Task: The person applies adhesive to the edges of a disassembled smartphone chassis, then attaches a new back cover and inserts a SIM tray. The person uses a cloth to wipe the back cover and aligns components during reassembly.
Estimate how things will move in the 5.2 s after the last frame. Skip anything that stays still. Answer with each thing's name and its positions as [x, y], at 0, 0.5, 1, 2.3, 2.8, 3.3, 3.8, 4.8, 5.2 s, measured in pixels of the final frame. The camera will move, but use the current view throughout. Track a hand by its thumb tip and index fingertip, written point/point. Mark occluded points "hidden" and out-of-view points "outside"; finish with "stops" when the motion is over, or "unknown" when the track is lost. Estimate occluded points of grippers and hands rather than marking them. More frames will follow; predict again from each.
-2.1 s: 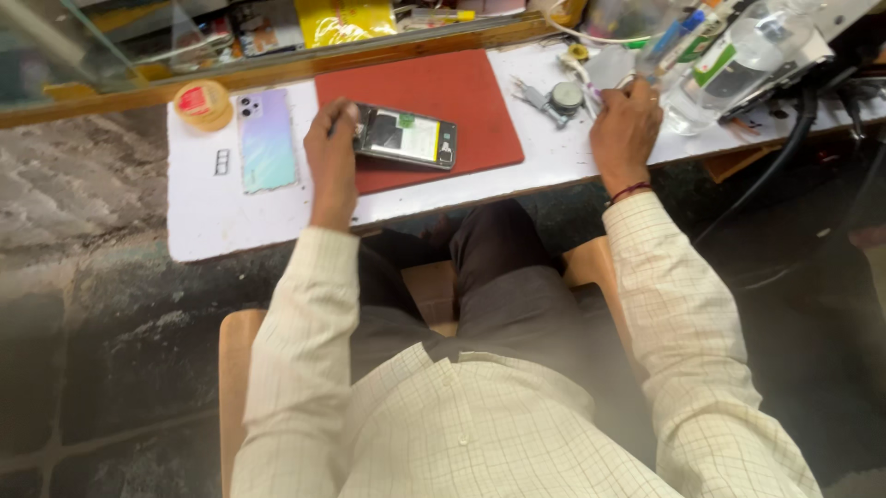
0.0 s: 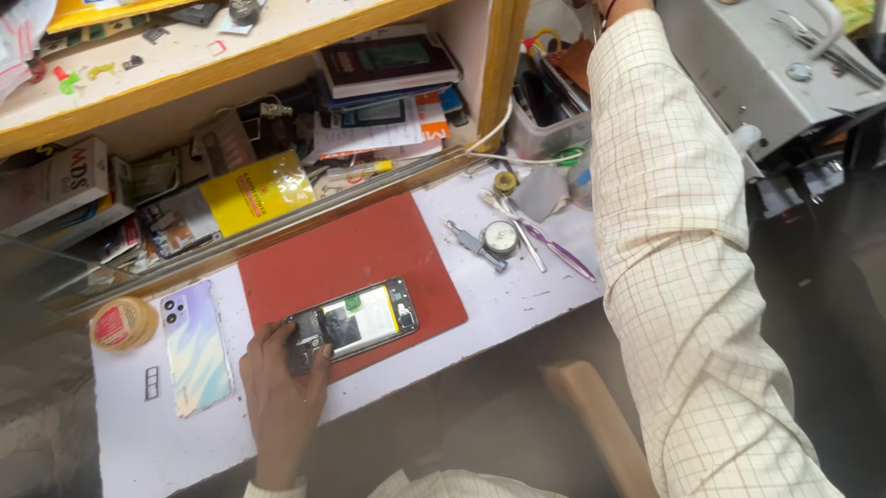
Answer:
blue and white adhesive tube: hidden hidden hidden hidden hidden hidden [542, 83] [577, 36] [534, 358]
clear spray bottle with green label: [670, 189] [670, 189] [670, 189] [676, 181] [701, 142] stops
pale flat phone panel: hidden hidden [598, 73] [592, 79] [592, 79] [536, 18] hidden hidden hidden
left hand: [327, 350]/[289, 326] [330, 346]/[289, 319] [319, 365]/[277, 337] [337, 360]/[298, 332] [554, 179]/[549, 123] [538, 141]/[545, 112] [543, 144]/[551, 132] [546, 134]/[552, 115] [477, 356]/[503, 329]

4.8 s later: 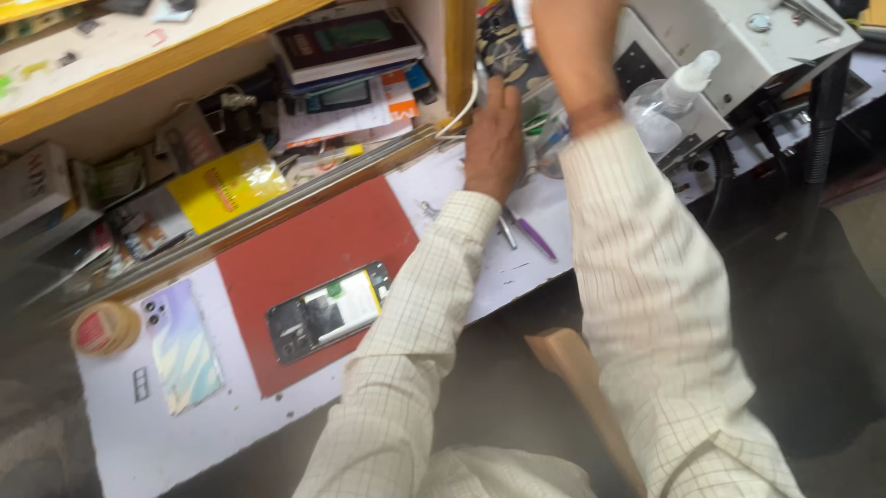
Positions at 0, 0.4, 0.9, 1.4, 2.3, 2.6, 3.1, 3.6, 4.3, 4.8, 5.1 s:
open black smartphone chassis: [330, 311] [330, 311] [330, 311] [330, 311] [330, 311] [330, 311] [330, 311] [327, 330] stops
blue and white adhesive tube: [525, 19] [490, 330] outside outside outside outside [461, 493] [437, 478] [226, 474] [218, 472] [213, 472]
small white tube cap: hidden hidden outside outside outside outside [217, 439] [164, 360] stops
left hand: [508, 118]/[513, 99] [444, 334]/[471, 308] outside outside outside outside [198, 343]/[168, 338] [301, 392]/[239, 357] [296, 401]/[231, 355] stops
right hand: outside [513, 333]/[544, 309] outside/[407, 470] outside/[418, 474] outside outside/[398, 471] [475, 479]/[472, 446] [447, 458]/[448, 424] [254, 424]/[256, 405] [244, 422]/[245, 406] [241, 422]/[241, 407]

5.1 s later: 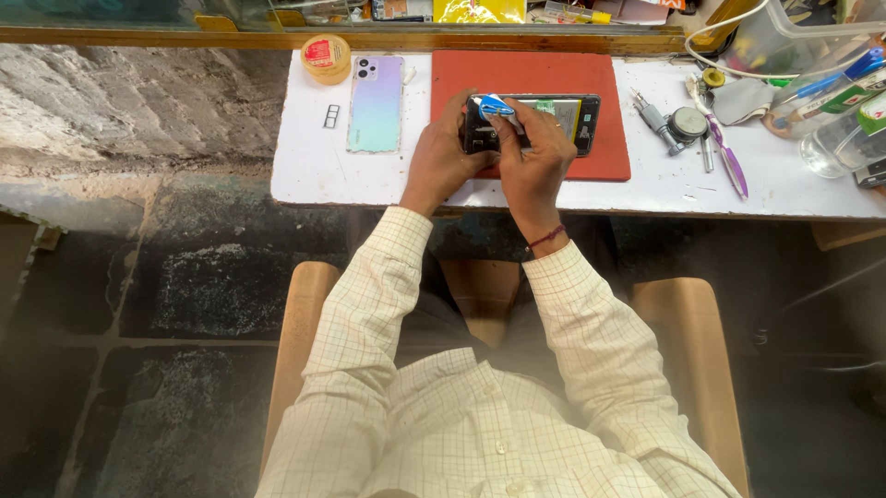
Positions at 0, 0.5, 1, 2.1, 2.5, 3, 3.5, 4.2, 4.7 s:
open black smartphone chassis: [530, 126] [531, 127] [533, 125] [543, 127] [549, 128] [552, 129] [558, 129] stops
blue and white adhesive tube: [496, 108] [509, 104] [511, 103] [527, 103] [551, 104] [580, 105] [607, 106] [628, 114] [624, 128]
right hand: [492, 116]/[503, 100] [504, 110]/[516, 96] [507, 109]/[520, 96] [521, 109]/[532, 95] [546, 111]/[557, 99] [575, 110]/[586, 100] [603, 110]/[613, 100] [625, 117]/[636, 108] [620, 131]/[631, 122]

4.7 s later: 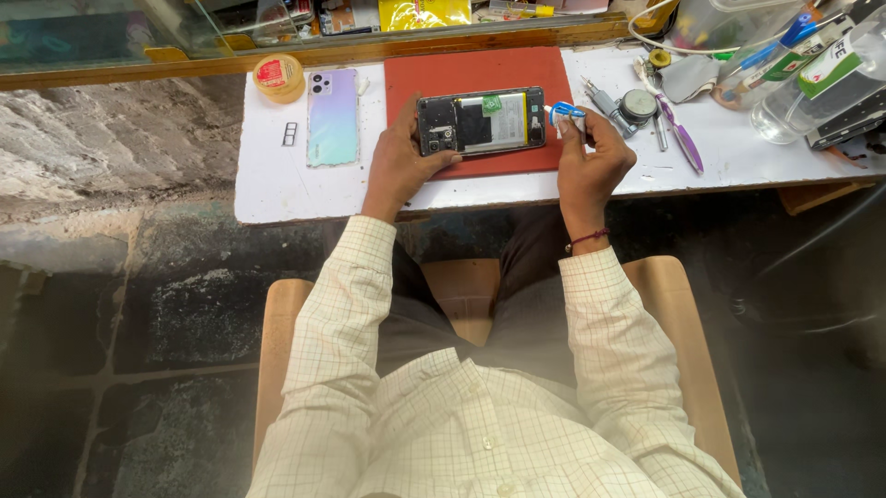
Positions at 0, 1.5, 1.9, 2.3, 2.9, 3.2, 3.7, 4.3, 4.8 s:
blue and white adhesive tube: [568, 115] [470, 108] [451, 108] [446, 106] [446, 114] [449, 123] [449, 122] [452, 131] [453, 144]
left hand: [461, 158]/[419, 91] [449, 171]/[422, 91] stops
right hand: [564, 118]/[573, 109] [467, 117]/[476, 101] [449, 117]/[458, 100] [445, 114]/[453, 101] [447, 123]/[453, 109] [446, 130]/[455, 113] [448, 130]/[455, 113] [451, 138]/[460, 122] [453, 152]/[463, 136]

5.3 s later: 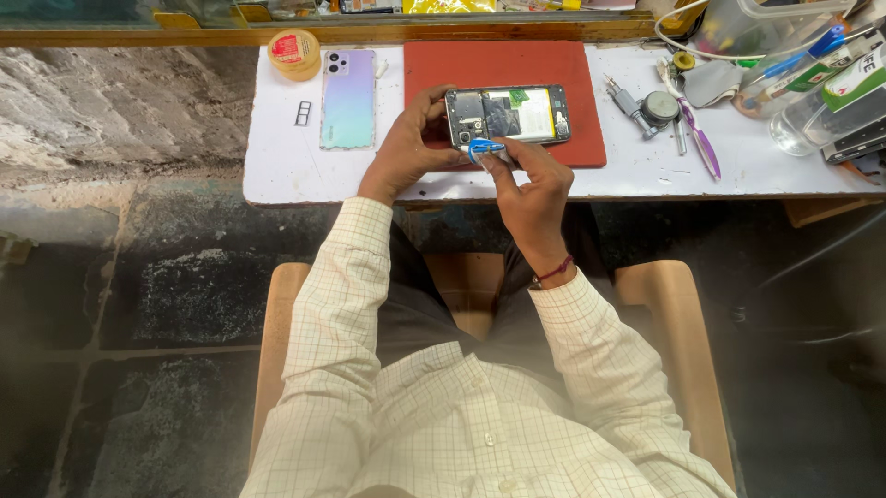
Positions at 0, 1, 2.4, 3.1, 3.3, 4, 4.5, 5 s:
blue and white adhesive tube: [486, 148] [517, 149] [564, 149] [589, 145] [597, 145] [602, 134] [602, 109] [597, 84]
right hand: [483, 155]/[493, 140] [516, 157]/[526, 142] [560, 153]/[569, 141] [589, 151]/[599, 140] [594, 149]/[607, 139] [600, 137]/[606, 128] [598, 113]/[607, 103] [593, 90]/[602, 80]

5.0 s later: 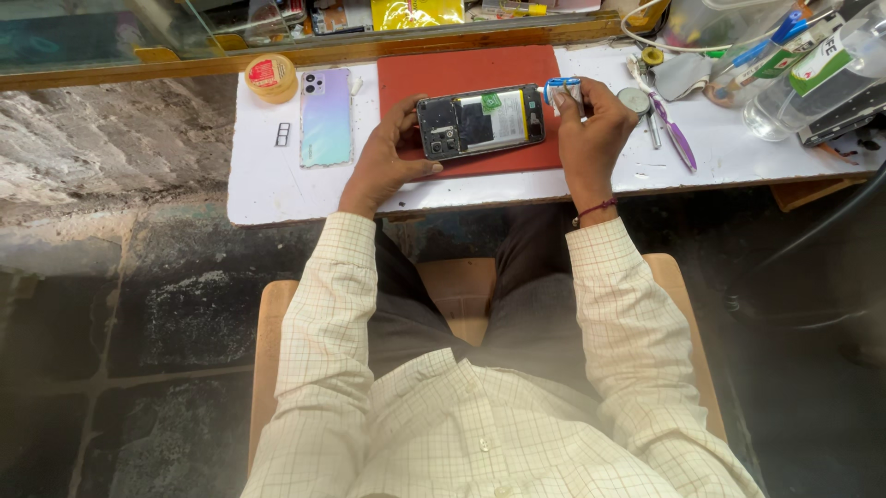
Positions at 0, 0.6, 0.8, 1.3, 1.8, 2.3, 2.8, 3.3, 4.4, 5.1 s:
blue and white adhesive tube: [563, 87] [510, 87] [494, 91] [443, 100] [494, 80] [507, 87] [567, 106] [557, 108] [720, 111] [348, 159]
left hand: [441, 173]/[422, 97] [440, 173]/[422, 95] [440, 174]/[421, 97] [438, 175]/[422, 98] [440, 173]/[421, 100] [440, 172]/[419, 97] [434, 168]/[414, 104] [433, 165]/[411, 109] [425, 136]/[419, 108] [348, 142]/[351, 125]
right hand: [560, 93]/[568, 84] [507, 92]/[513, 83] [490, 95]/[498, 87] [443, 104]/[452, 92] [491, 85]/[494, 77] [505, 92]/[509, 84] [563, 111]/[570, 102] [555, 109]/[563, 99] [730, 108]/[741, 101] [375, 171]/[370, 160]

